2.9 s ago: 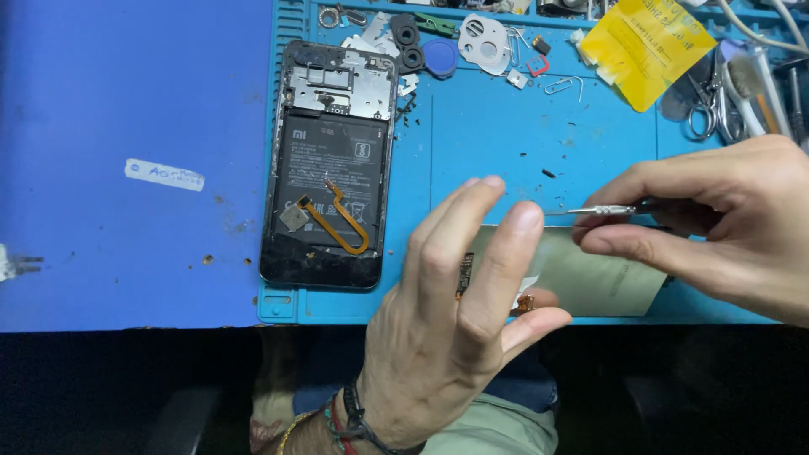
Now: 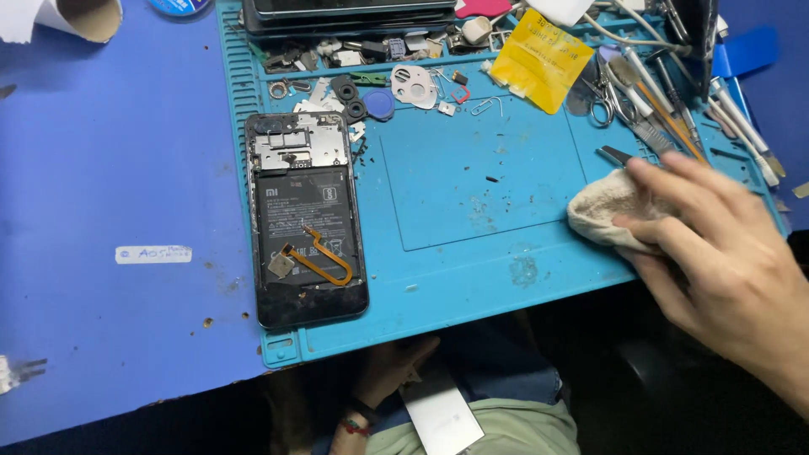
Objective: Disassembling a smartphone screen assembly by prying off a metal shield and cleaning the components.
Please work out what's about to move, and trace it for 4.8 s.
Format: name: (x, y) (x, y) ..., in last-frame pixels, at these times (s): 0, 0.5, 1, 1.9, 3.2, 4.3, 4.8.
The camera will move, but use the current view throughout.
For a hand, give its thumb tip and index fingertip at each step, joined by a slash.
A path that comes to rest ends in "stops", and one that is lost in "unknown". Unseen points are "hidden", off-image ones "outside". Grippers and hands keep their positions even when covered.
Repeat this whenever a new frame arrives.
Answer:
cracked phone screen panel: (439, 407) (432, 412) (422, 407) (433, 404) hidden hidden hidden
beige cleaning cloth: (619, 212) (476, 154) outside (510, 205) (409, 233) (674, 89) (642, 140)
left hand: (435, 343)/(423, 318) (428, 338)/(417, 324) (418, 331)/(401, 348) (424, 329)/(408, 299) (392, 312)/(374, 288) unknown
right hand: (628, 243)/(624, 223) (524, 154)/(475, 145) (622, 255)/(618, 267) (569, 205)/(526, 202) (466, 230)/(431, 220) (680, 131)/(671, 96) (439, 416)/(423, 399)

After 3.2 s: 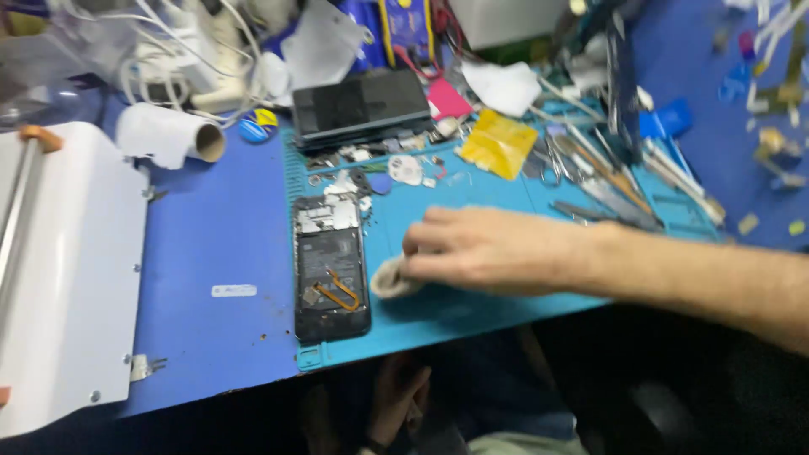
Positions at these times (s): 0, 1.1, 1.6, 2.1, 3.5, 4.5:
cracked phone screen panel: hidden hidden hidden (483, 264) (436, 248) (440, 252)
metal pry tool: (594, 243) (594, 243) (594, 243) hidden (614, 233) (614, 222)
beige cleaning cloth: (398, 278) (624, 142) (611, 186) stops
right hand: (437, 272)/(410, 267) (639, 173)/(622, 147) (439, 433)/(431, 424) (525, 252)/(529, 241) (623, 213)/(606, 229) (618, 205)/(598, 222)

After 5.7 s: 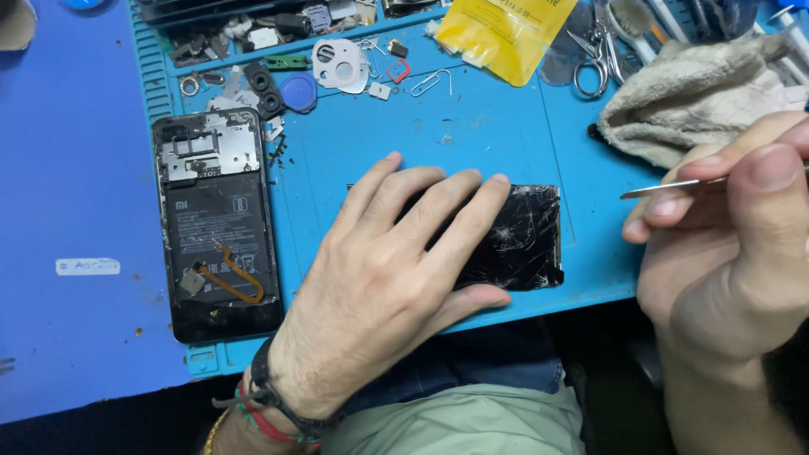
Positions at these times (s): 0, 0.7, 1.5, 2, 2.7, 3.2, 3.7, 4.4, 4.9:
cracked phone screen panel: (470, 243) (424, 237) (419, 243) stops
metal pry tool: (720, 182) (684, 245) (586, 263) (601, 267) (606, 293) (630, 329) (639, 320) (656, 335) (651, 345)
left hand: (512, 298)/(499, 185) (471, 237)/(475, 210) (457, 240)/(469, 189) (456, 240)/(470, 188) (511, 193)/(513, 208) (517, 198)/(506, 223) (521, 247)/(517, 194) (498, 182)/(495, 243) (493, 172)/(500, 234)
right hand: (769, 147)/(751, 159) (694, 254)/(710, 244) (592, 323)/(585, 268) (611, 327)/(603, 270) (633, 264)/(625, 286) (594, 332)/(594, 285) (567, 273)/(581, 274) (596, 306)/(594, 273) (573, 289)/(592, 294)

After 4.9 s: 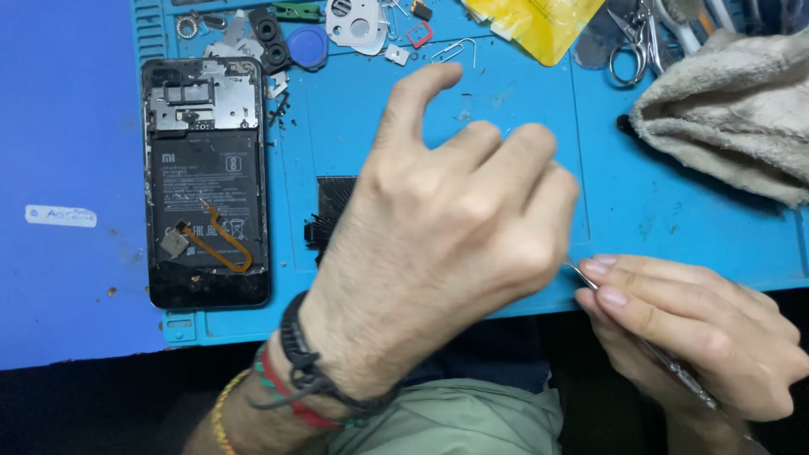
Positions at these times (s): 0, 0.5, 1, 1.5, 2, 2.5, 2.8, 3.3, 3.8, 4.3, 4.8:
metal pry tool: (657, 354) (665, 350) (605, 282) (587, 280) (664, 333) (692, 349) (699, 352) (700, 345) (623, 312) (604, 305) (623, 309)
left hand: (517, 152)/(515, 222) (535, 123)/(528, 187) (521, 281)/(482, 185) (513, 272)/(478, 183) (499, 196)/(494, 190) (539, 197)/(505, 252) (522, 147)/(530, 205) (546, 143)/(556, 196) (510, 152)/(478, 210) (479, 212)/(479, 234) (474, 215)/(470, 269)
right hand: (579, 288)/(600, 295) (583, 313)/(607, 285) (612, 334)/(609, 280) (598, 332)/(591, 286) (626, 315)/(654, 311) (645, 325)/(676, 322) (646, 316)/(682, 325) (645, 306)/(675, 310) (611, 323)/(622, 310) (624, 363)/(602, 301) (622, 324)/(624, 304)

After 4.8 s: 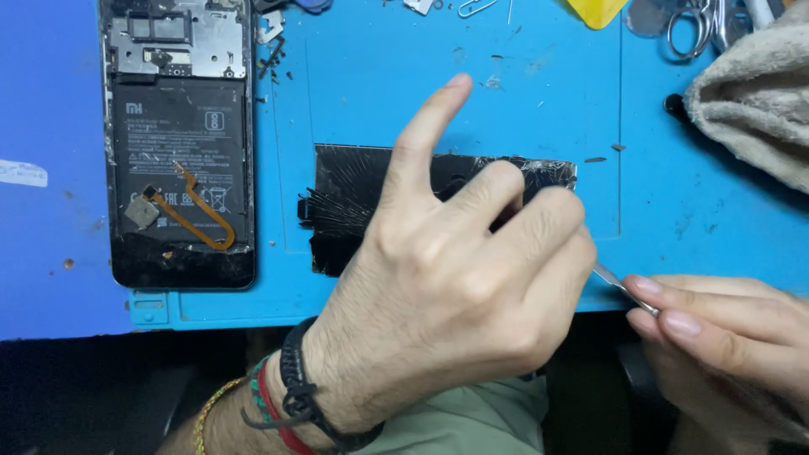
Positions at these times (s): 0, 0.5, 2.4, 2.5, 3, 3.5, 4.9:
metal pry tool: (657, 313) (743, 381) (656, 308) (658, 314) (660, 313) (661, 297) (653, 301)
left hand: (553, 210)/(529, 274) (635, 120)/(650, 188) (569, 274)/(536, 170) (570, 273)/(537, 171) (566, 280)/(536, 174) stops
right hand: (650, 328)/(663, 310) (646, 320)/(675, 325) (668, 413)/(678, 334) (687, 380)/(657, 310) (684, 399)/(688, 328) (672, 402)/(677, 322) (705, 386)/(670, 321)

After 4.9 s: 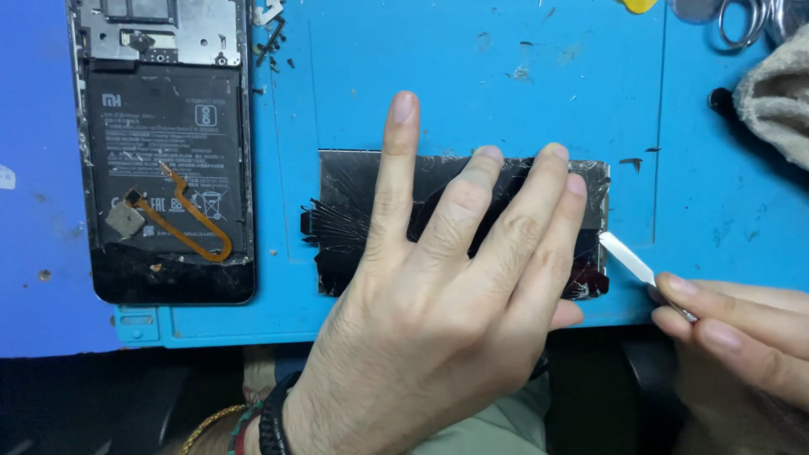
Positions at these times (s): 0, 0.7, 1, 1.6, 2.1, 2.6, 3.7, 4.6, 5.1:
metal pry tool: (683, 311) (684, 319) (678, 323) (684, 322) (676, 319) (678, 316) (678, 316) (682, 317) (663, 316)
left hand: (600, 301)/(577, 179) (599, 289)/(580, 180) (596, 295)/(575, 181) (586, 307)/(580, 181) (587, 303)/(577, 180) (585, 303)/(580, 181) (596, 293)/(572, 185) (613, 304)/(579, 186) (610, 302)/(577, 191)
right hand: (734, 404)/(705, 337) (717, 366)/(678, 311) (726, 405)/(691, 325) (715, 355)/(665, 300) (712, 364)/(665, 296) (671, 396)/(702, 344) (701, 408)/(699, 344) (718, 427)/(705, 344) (672, 398)/(666, 319)

